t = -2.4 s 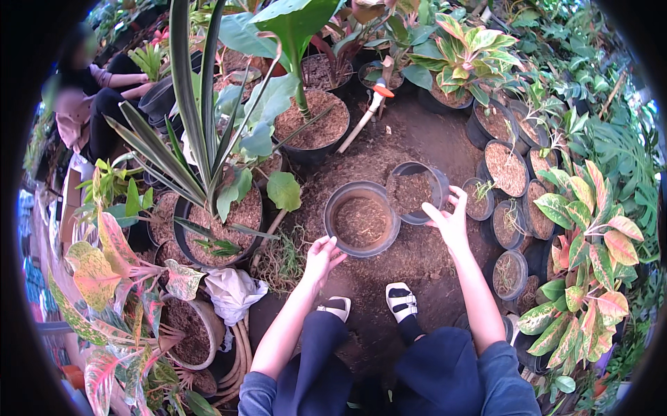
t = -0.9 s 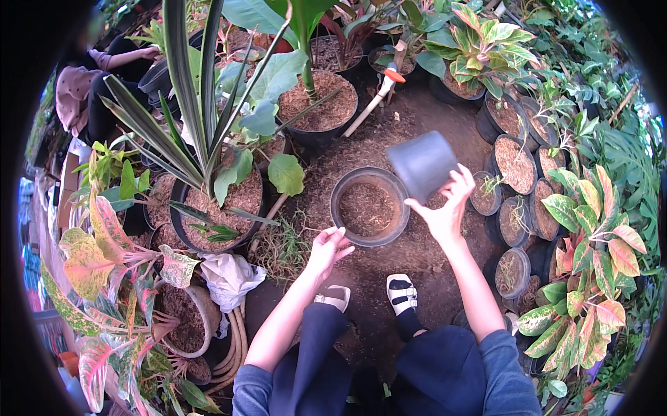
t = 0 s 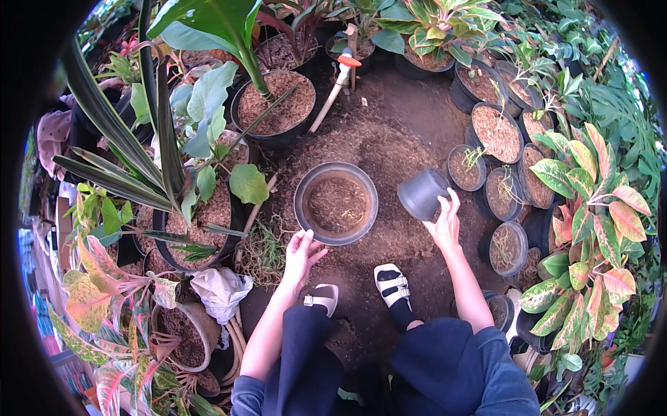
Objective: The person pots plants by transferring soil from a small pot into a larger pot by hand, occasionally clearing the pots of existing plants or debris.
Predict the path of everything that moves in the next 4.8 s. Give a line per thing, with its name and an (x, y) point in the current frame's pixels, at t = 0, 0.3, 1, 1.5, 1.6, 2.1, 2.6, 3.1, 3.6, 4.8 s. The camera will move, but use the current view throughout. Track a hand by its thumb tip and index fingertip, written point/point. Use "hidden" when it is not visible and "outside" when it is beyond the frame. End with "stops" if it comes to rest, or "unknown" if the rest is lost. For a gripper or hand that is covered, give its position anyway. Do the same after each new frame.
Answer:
small black plastic pot: (423, 194) (422, 182) (404, 177) (399, 187) (396, 182) (392, 190) (414, 174) (383, 179) (336, 201) (424, 203)
left hand: (310, 231)/(312, 233) (309, 231)/(311, 234) (309, 232)/(310, 231) (309, 233)/(310, 232) (308, 232)/(310, 232) (309, 233)/(310, 232) (310, 232)/(311, 230) (312, 231)/(315, 229) (312, 230)/(314, 229) (311, 223)/(321, 221)
right hand: (427, 216)/(448, 194) (424, 203)/(453, 181) (395, 194)/(421, 171) (395, 203)/(421, 180) (391, 202)/(416, 177) (401, 195)/(417, 186) (426, 186)/(440, 180) (376, 215)/(411, 177) (354, 234)/(361, 198) (436, 211)/(433, 214)

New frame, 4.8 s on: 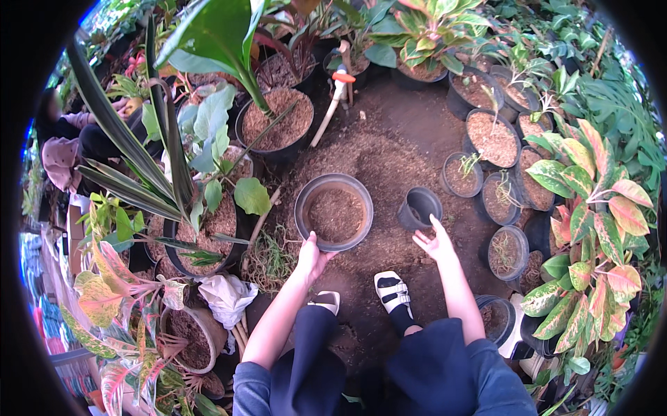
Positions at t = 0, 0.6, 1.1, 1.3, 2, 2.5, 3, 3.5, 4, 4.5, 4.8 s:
large round grey plastic pot: (333, 212) (329, 196) (357, 208) (394, 224) (381, 258) (387, 263) (397, 265) (384, 261) (375, 252) (369, 257) (363, 252)
small black plastic pot: (420, 209) outside stops
left hand: (311, 231)/(322, 230) (288, 250)/(318, 230) (307, 241)/(325, 221) (326, 249)/(334, 223) (319, 275)/(329, 252) (325, 277)/(330, 251) (330, 278)/(337, 251) (318, 272)/(333, 251) (308, 268)/(321, 250) (302, 272)/(314, 251) (298, 270)/(309, 248)
right hand: (431, 216)/(431, 221) (486, 286)/(478, 276) (370, 248)/(368, 243) (359, 242)/(365, 237) (355, 224)/(359, 214) (350, 237)/(344, 231) (360, 229)/(353, 226) (338, 252)/(336, 256) (338, 270)/(348, 270) (359, 260)/(372, 252) (343, 271)/(367, 227)

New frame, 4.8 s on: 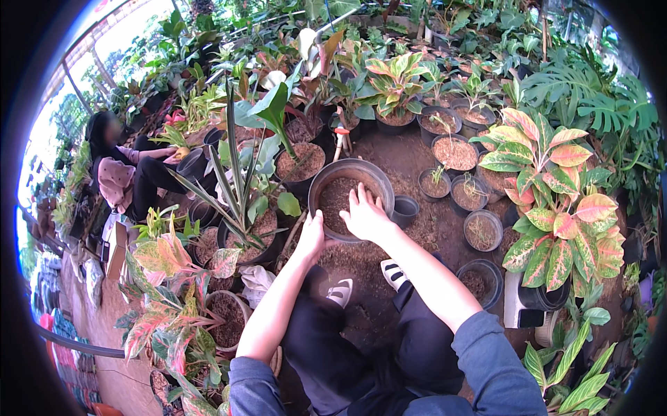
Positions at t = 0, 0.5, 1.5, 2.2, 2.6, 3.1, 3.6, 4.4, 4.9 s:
large round grey plastic pot: (351, 201) (359, 200) (360, 198) (366, 201) (369, 197) (367, 201) (375, 207) (374, 205) (365, 200)
left hand: (318, 211)/(324, 207) (324, 210)/(331, 206) (327, 208)/(333, 204) (331, 209)/(340, 206) (335, 207)/(343, 204) (335, 208)/(341, 205) (340, 211)/(344, 205) (337, 209)/(339, 202) (329, 207)/(332, 203)
right hand: (343, 215)/(355, 194) (338, 211)/(353, 186) (350, 213)/(366, 186) (347, 198)/(348, 209) (342, 204)/(343, 212) (361, 193)/(365, 196) (357, 192)/(355, 194) (349, 202)/(347, 206) (347, 212)/(344, 216)

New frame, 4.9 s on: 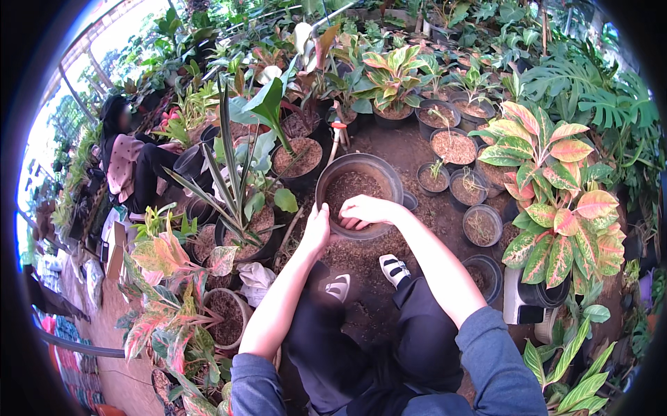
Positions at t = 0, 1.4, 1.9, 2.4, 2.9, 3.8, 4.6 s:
large round grey plastic pot: (360, 197) (355, 197) (362, 201) (369, 201) (367, 201) (354, 201) (341, 200)
left hand: (323, 205)/(327, 200) (322, 205)/(326, 199) (326, 206)/(331, 203) (332, 208)/(337, 203) (331, 206)/(335, 201) (322, 209)/(329, 204) (311, 213)/(323, 213)
right hand: (342, 209)/(339, 214) (349, 207)/(359, 212) (346, 187)/(351, 200) (343, 180)/(345, 189) (338, 189)/(340, 192) (347, 205)/(360, 209) (346, 183)/(352, 187)

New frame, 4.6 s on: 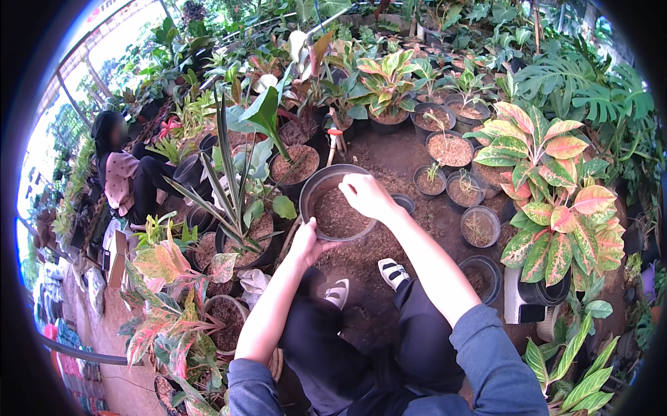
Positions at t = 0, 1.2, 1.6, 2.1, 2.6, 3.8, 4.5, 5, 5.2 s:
large round grey plastic pot: (340, 203) (340, 218) stops
small black plastic pot: (402, 206) (402, 206) (402, 206) (402, 206) (402, 206) (402, 206) (402, 206) (384, 209) (380, 208)
left hand: (312, 217)/(324, 216) (327, 232)/(328, 232) (356, 227)/(346, 214) (343, 219)/(332, 216) (347, 183)/(332, 161) (313, 176)/(336, 181) (322, 212)/(316, 206) (313, 216)/(315, 205) (313, 216)/(315, 204)
right hand: (345, 186)/(352, 190) (397, 225)/(402, 223) (405, 223)/(407, 221) (405, 219)/(403, 216) (378, 197)/(382, 201) (335, 182)/(335, 169) (414, 214)/(420, 219) (395, 221)/(402, 205) (387, 219)/(400, 204)

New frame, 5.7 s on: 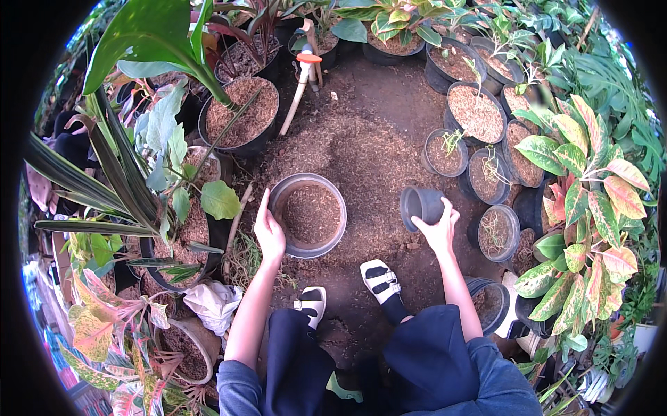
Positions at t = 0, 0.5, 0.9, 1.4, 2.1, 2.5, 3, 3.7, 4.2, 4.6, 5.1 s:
small black plastic pot: (422, 209) (400, 203) (377, 187) (392, 178) (375, 188) (379, 179) (382, 174) (372, 168) (344, 186) (312, 193) (302, 203)
left hand: (267, 210)/(267, 191) (267, 211)/(268, 190) (267, 211)/(268, 191) (269, 213)/(268, 190) (268, 210)/(268, 191) (268, 211)/(268, 191) (268, 214)/(268, 191) (267, 214)/(267, 191) (268, 212)/(267, 191) (268, 228)/(274, 219) (272, 232)/(276, 220)
right hand: (416, 220)/(446, 197) (393, 218)/(423, 194) (373, 193)/(401, 178) (385, 193)/(412, 167) (376, 198)/(398, 176) (390, 190)/(406, 177) (396, 186)/(409, 175) (389, 183)/(401, 166) (365, 203)/(386, 163) (328, 226)/(344, 177) (334, 230)/(313, 209)

